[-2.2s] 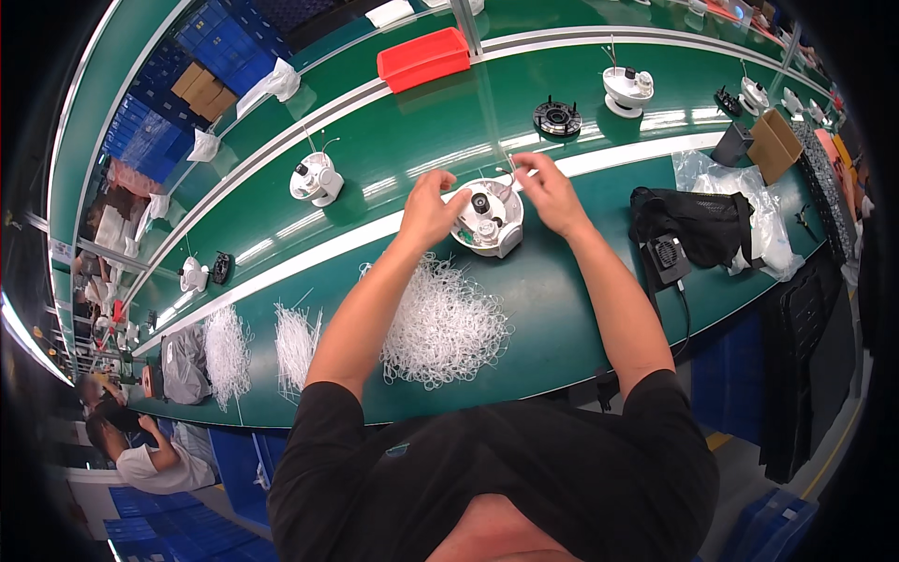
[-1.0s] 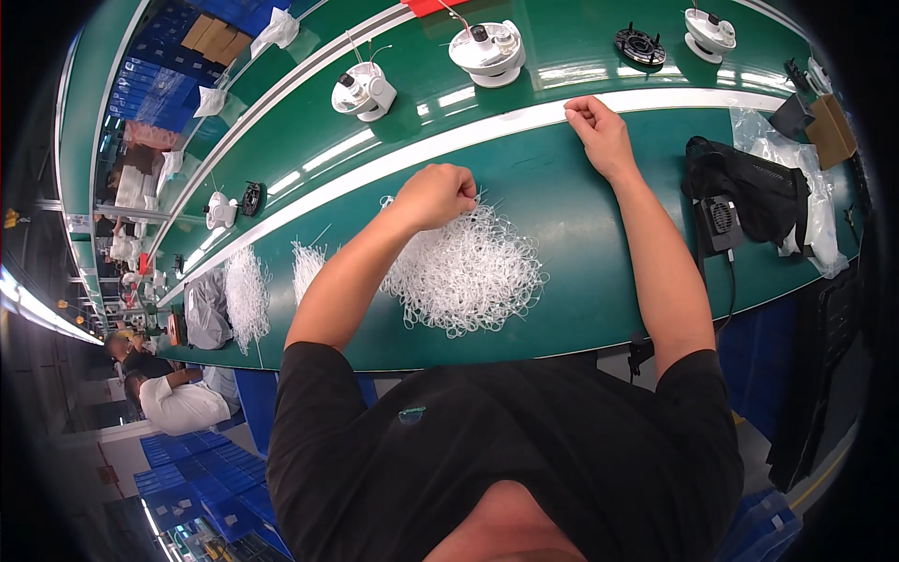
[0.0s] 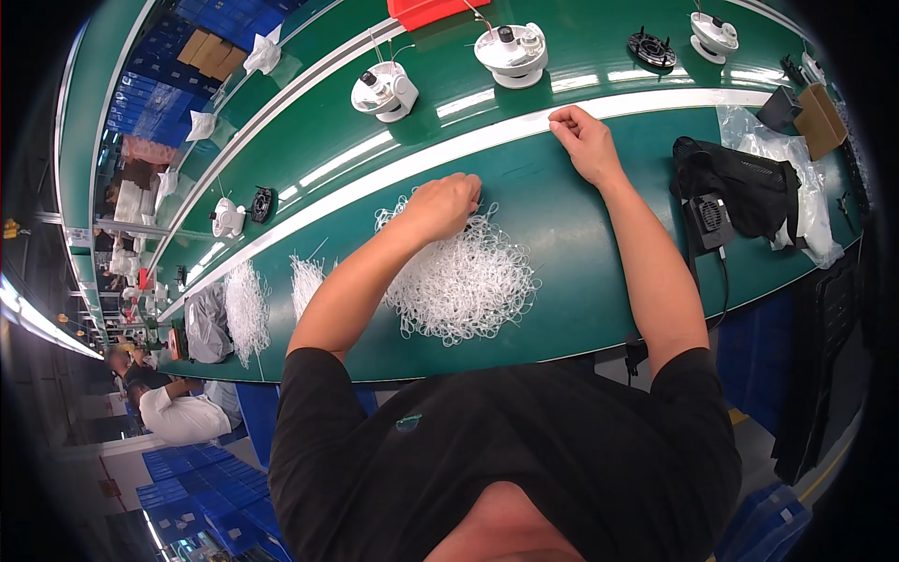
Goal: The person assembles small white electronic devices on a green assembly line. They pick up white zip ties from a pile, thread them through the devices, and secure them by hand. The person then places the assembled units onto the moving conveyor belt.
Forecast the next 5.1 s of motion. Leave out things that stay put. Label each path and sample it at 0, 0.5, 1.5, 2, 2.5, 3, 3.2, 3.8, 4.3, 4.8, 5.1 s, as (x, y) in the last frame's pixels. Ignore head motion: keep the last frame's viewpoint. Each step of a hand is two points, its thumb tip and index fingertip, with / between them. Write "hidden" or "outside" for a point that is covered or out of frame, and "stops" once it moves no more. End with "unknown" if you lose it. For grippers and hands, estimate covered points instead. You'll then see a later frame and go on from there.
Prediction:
white round device with wires: (384, 91) (384, 91) (384, 91) (384, 91) (384, 91) (492, 52) (539, 109) (561, 167) stops
thin white loop tie: hidden hidden hidden (497, 169) (466, 114) hidden hidden hidden (527, 104) stops
left hand: (475, 206)/(468, 201) (496, 213)/(487, 205) (494, 213)/(493, 208) (495, 174)/(490, 175) (462, 96)/(463, 106) (465, 67)/(473, 73) (493, 109)/(506, 122) (503, 140)/(499, 141) (514, 99)/(521, 97) stops
right hand: (553, 124)/(554, 121) (553, 124)/(554, 121) (551, 124)/(552, 122) (551, 125)/(551, 121) (550, 126)/(551, 124) (561, 103)/(559, 98) (560, 99)/(552, 92) (557, 110)/(546, 112) (552, 119)/(545, 122) stops

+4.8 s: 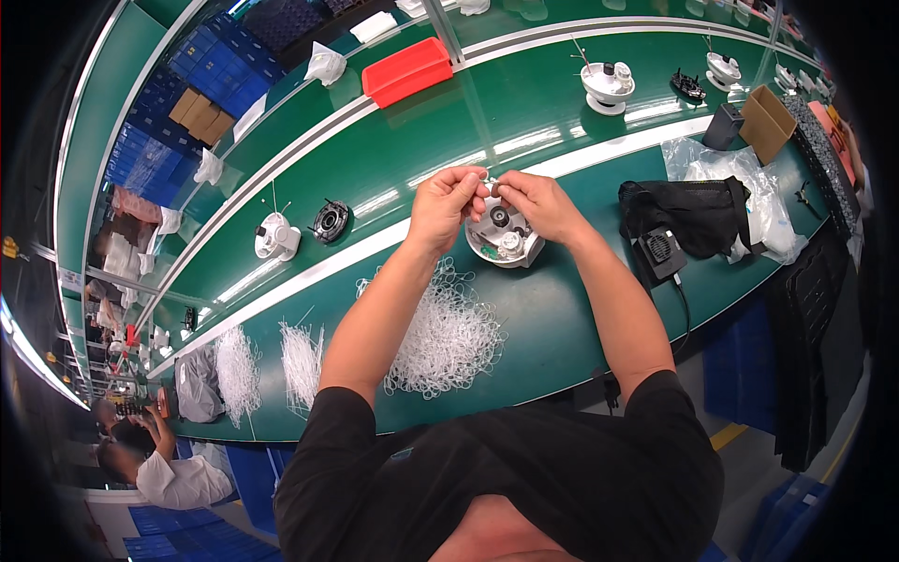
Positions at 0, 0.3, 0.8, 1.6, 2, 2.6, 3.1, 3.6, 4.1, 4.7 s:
white round device with wires: (504, 232) (505, 231) (505, 231) (500, 232) (501, 227) (507, 229) (504, 231) (502, 149) (515, 131) (515, 131)
left hand: (472, 173)/(482, 173) (468, 171)/(480, 171) (464, 167)/(476, 168) (494, 194)/(493, 194) (487, 204)/(489, 199) (483, 200)/(478, 197) (477, 198)/(468, 193) (478, 151)/(481, 159) (484, 240)/(475, 230) (467, 254)/(461, 252)
right hand: (503, 189)/(499, 193) (503, 189)/(499, 192) (503, 189)/(499, 191) (505, 184)/(499, 182) (520, 165)/(510, 176) (503, 206)/(502, 197) (504, 197)/(504, 190) (557, 149)/(547, 154) (540, 162)/(539, 161) (534, 167)/(533, 168)

